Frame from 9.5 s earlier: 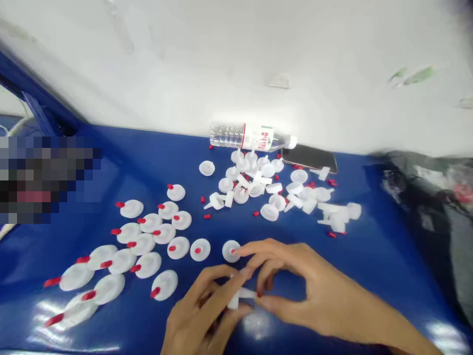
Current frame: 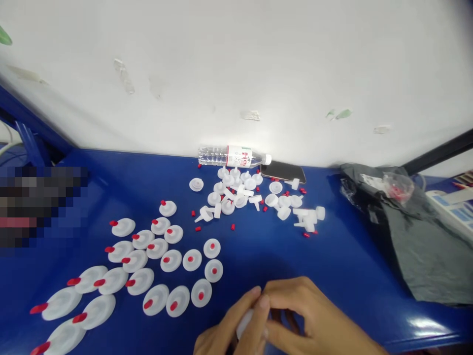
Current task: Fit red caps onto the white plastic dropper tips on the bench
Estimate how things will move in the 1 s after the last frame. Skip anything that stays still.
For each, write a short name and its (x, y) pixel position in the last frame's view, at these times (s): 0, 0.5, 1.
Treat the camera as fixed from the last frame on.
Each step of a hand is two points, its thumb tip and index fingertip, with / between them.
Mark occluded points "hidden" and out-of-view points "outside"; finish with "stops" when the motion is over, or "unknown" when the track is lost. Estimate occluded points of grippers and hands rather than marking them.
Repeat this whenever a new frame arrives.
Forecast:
white dropper tip: hidden (241, 313) (244, 303)
small red cap: (233, 227) (235, 228) (279, 279)
right hand: (259, 319)/(259, 338) (240, 228)/(235, 227) (282, 278)/(275, 281)

